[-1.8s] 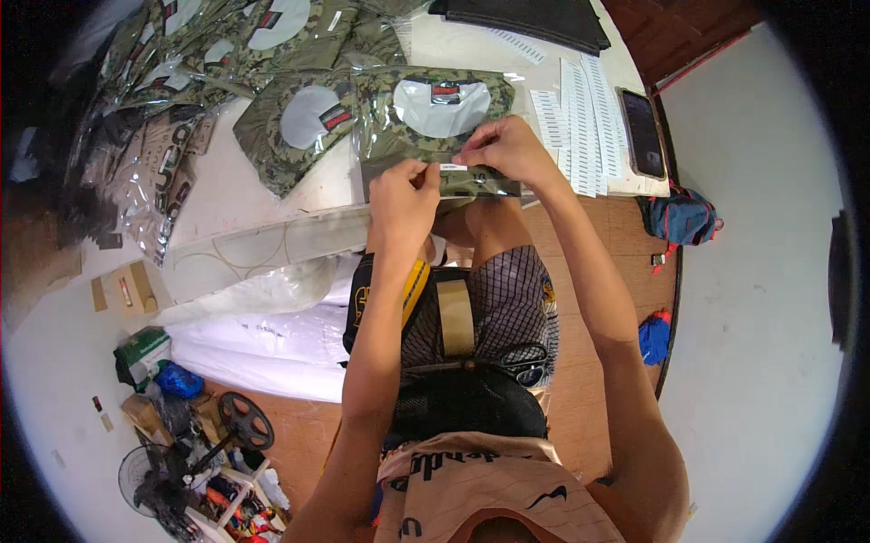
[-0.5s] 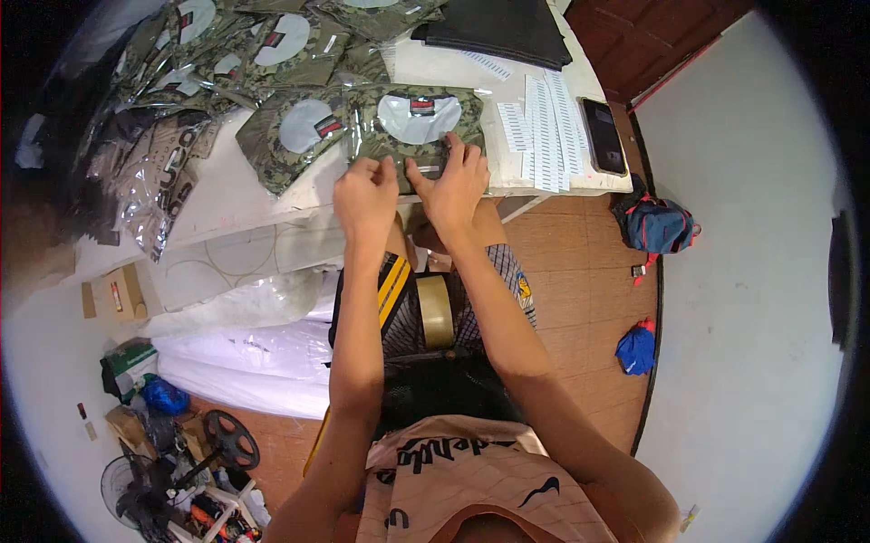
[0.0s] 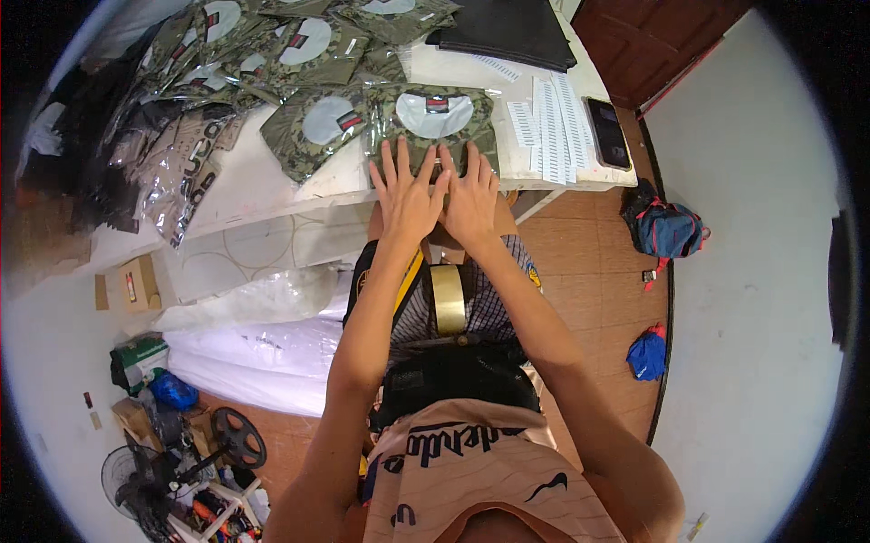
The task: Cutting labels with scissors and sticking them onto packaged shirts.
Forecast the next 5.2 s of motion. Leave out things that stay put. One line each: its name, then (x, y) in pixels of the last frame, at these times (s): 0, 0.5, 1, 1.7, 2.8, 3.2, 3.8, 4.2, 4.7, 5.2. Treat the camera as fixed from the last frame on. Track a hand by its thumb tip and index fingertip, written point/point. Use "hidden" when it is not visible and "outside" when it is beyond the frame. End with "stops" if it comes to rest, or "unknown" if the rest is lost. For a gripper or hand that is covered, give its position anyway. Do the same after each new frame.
camouflage shirt in clear bag: (431, 136) (428, 134) (433, 186) (324, 57) (324, 57) (324, 57) (324, 57) (324, 57) (324, 57) hidden
camouflage shirt in clear bag: (315, 129) (315, 129) (315, 129) (345, 109) (234, 125) (346, 119) (360, 142) (323, 144) (327, 154) (327, 154)
olive shirt in clear bag: hidden hidden hidden hidden (349, 136) (392, 148) (381, 158) (374, 166) (374, 166) hidden
short white label strip: (522, 124) (522, 124) (522, 124) (522, 124) (522, 124) (522, 124) (522, 124) (522, 124) (457, 167) (409, 251)
left hand: (443, 179)/(432, 150) (420, 188)/(384, 160) (415, 214)/(406, 202) (362, 127)/(344, 87) (219, 150)/(228, 153) (341, 172)/(343, 141) (317, 188)/(322, 155) (331, 154)/(287, 142) (400, 200)/(398, 202) (424, 241)/(426, 248)
right hand: (442, 189)/(447, 145) (445, 192)/(455, 155) (422, 284)/(426, 254) (453, 261)/(462, 236) (392, 194)/(385, 166) (406, 208)/(402, 176) (381, 246)/(374, 203) (424, 214)/(430, 198) (477, 190)/(468, 177) (497, 317)/(494, 304)

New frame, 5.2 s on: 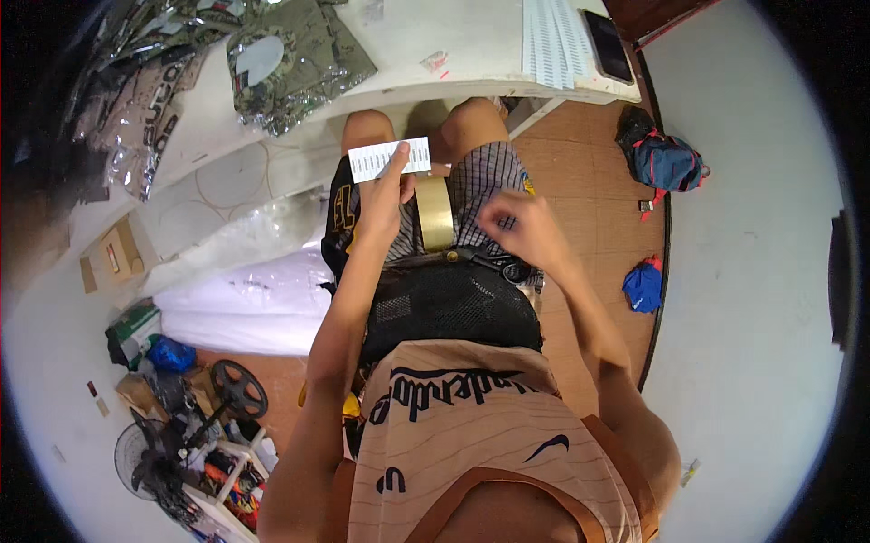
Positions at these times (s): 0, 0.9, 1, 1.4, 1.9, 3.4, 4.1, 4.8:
short white label strip: (389, 159) (366, 155) (372, 151) (369, 164) (374, 168) (374, 171) (393, 70) (509, 23)
black scissors: (476, 258) (519, 246) (499, 243) (474, 233) (477, 228) (478, 226) (480, 225) (506, 234)
left hand: (405, 146)/(409, 155) (384, 135)/(395, 132) (389, 130)/(401, 123) (387, 137)/(409, 130) (397, 136)/(421, 129) (401, 137)/(426, 128) (416, 65)/(418, 61) (448, 19)/(438, 27)
right hand: (491, 229)/(488, 214) (528, 314)/(526, 300) (507, 326)/(506, 297) (478, 331)/(486, 293) (475, 329)/(487, 289) (460, 314)/(490, 292) (472, 291)/(503, 291) (484, 265)/(507, 275)

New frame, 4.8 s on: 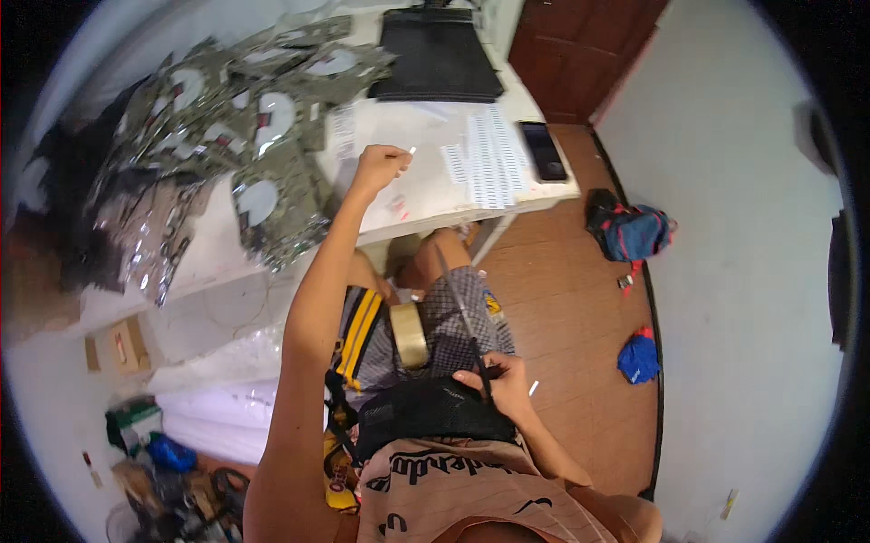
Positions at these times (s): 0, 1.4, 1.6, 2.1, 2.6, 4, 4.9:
camouflage shirt in clear bag: (279, 204) (322, 209) (357, 211) (364, 175) (364, 175) (380, 182) (377, 183)
olive shirt in clear bag: hidden (260, 241) (260, 241) (300, 227) (258, 230) (238, 239) (238, 239)
black scissors: (474, 346) (461, 316) (462, 315) (469, 317) (448, 310) (466, 309) (451, 315)
small white cut label: (412, 151) (368, 199) hidden hidden hidden (372, 150) (377, 184)
left hand: (413, 159)/(406, 167) (365, 236)/(368, 209) (389, 252)/(402, 228) (288, 200)/(270, 195) (218, 213)/(204, 205) (378, 147)/(370, 139) (374, 187)/(379, 186)
right hand: (459, 375)/(480, 381) (455, 359)/(476, 368) (456, 358)/(479, 368) (460, 353)/(479, 364) (444, 351)/(463, 359) (457, 348)/(475, 361) (447, 353)/(468, 364)

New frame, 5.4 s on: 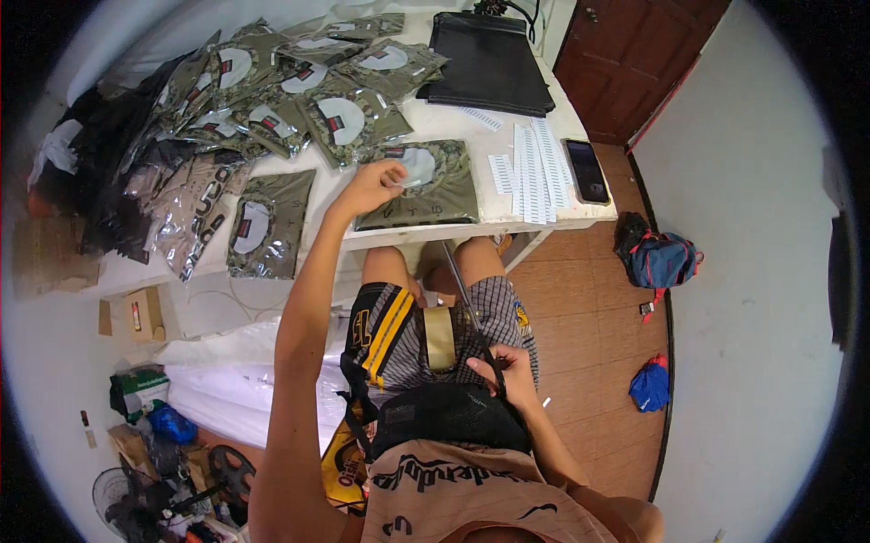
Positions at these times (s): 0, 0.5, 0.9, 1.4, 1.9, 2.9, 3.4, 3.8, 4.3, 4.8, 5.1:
black scissors: (474, 323) (469, 326) (473, 324) (478, 325) (479, 325) (495, 319) (492, 322) (491, 326) (474, 291) (403, 297) (410, 287)
small white cut label: (398, 182) (410, 191) (415, 190) (423, 201) (427, 196) (417, 198) stops
left hand: (399, 193)/(406, 181) (407, 195)/(409, 187) (414, 189)/(405, 178) (415, 201)/(417, 195) (426, 204)/(416, 199) (414, 291)/(408, 281) (438, 343)/(435, 329) (440, 336)/(433, 328) (435, 339)/(435, 333) (435, 358)/(438, 351) (435, 370)/(441, 362)
right hand: (470, 362)/(488, 373) (465, 364)/(486, 376) (468, 363)/(487, 376) (472, 365)/(488, 374) (472, 364)/(487, 374) (487, 358)/(500, 370) (485, 354)/(496, 367) (484, 359)/(497, 371) (473, 337)/(486, 340) (433, 330)/(433, 313) (433, 322)/(433, 306)

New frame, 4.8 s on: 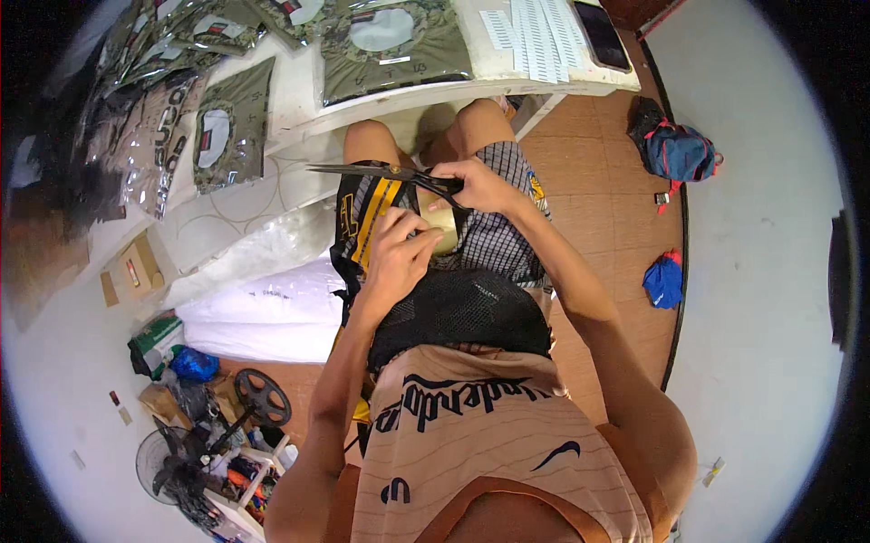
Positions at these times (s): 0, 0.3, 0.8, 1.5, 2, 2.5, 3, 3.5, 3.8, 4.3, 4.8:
black scissors: (394, 174) (401, 161) (549, 236) (428, 156) (549, 240) (518, 223) (515, 222) stops
left hand: (437, 241)/(440, 232) (438, 254)/(443, 245) (440, 270)/(445, 259) (430, 232)/(437, 223) (445, 272)/(442, 243) (447, 276)/(443, 249) (448, 275)/(443, 248) (448, 273)/(442, 251) (442, 265)/(431, 249) (438, 242)/(437, 226) (431, 241)/(433, 234)
right hand: (433, 208)/(431, 188) (433, 199)/(431, 181) (587, 276)/(593, 271) (443, 197)/(443, 185) (586, 275)/(591, 268) (563, 236)/(575, 231) (563, 235)/(577, 225) (557, 234)/(571, 220) (558, 243)/(564, 230) (562, 257)/(573, 236) (559, 258)/(564, 239)

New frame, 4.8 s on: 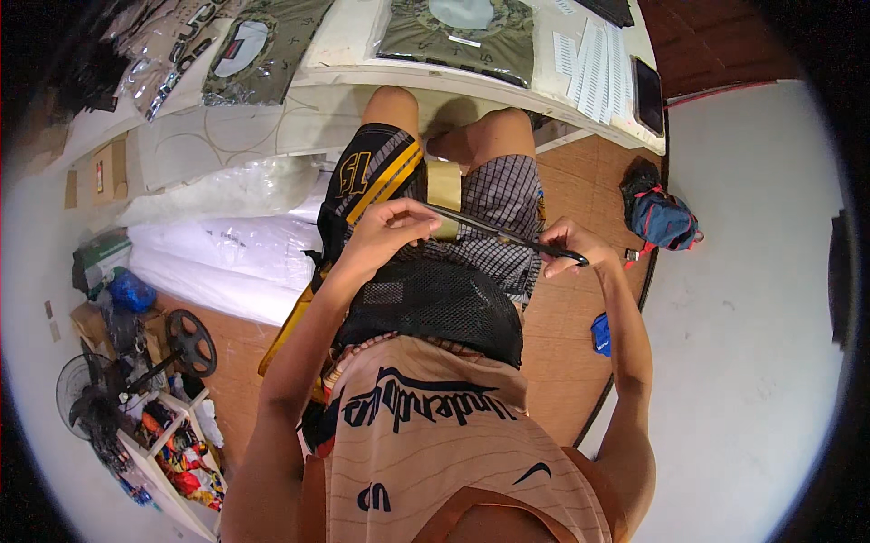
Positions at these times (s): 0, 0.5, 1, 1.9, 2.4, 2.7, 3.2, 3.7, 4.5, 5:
black scissors: (507, 233) (503, 219) (460, 238) stops
piece of clear tape: (438, 221) (433, 205) (418, 169) (462, 184) (458, 148) (470, 76) (462, 51) (462, 51) (461, 53) (462, 60)
left hand: (433, 227)/(435, 220) (410, 213)/(413, 204) (393, 177)/(397, 159) (441, 204)/(465, 196) (431, 155)/(448, 144) (447, 83)/(458, 72) (444, 57)/(453, 45) stops
right hand: (546, 280)/(554, 264) (528, 267)/(542, 255) (502, 264)/(496, 236) (478, 171)/(459, 166) (462, 142)/(456, 130) (479, 69)/(476, 64) (471, 50)/(476, 44) (472, 51)/(475, 47) (470, 52)/(474, 47) (470, 58)/(474, 52)

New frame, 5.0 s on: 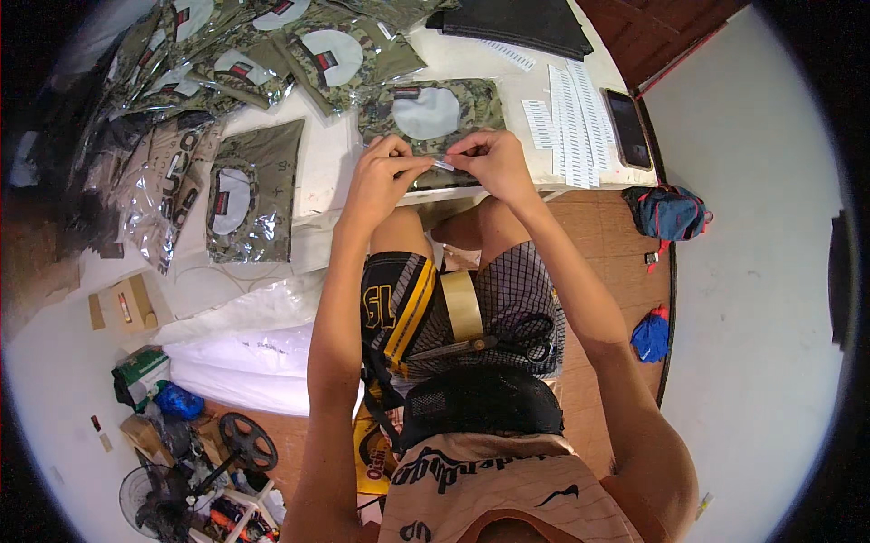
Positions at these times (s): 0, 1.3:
left hand: (423, 170)/(430, 158) (419, 189)/(431, 172)

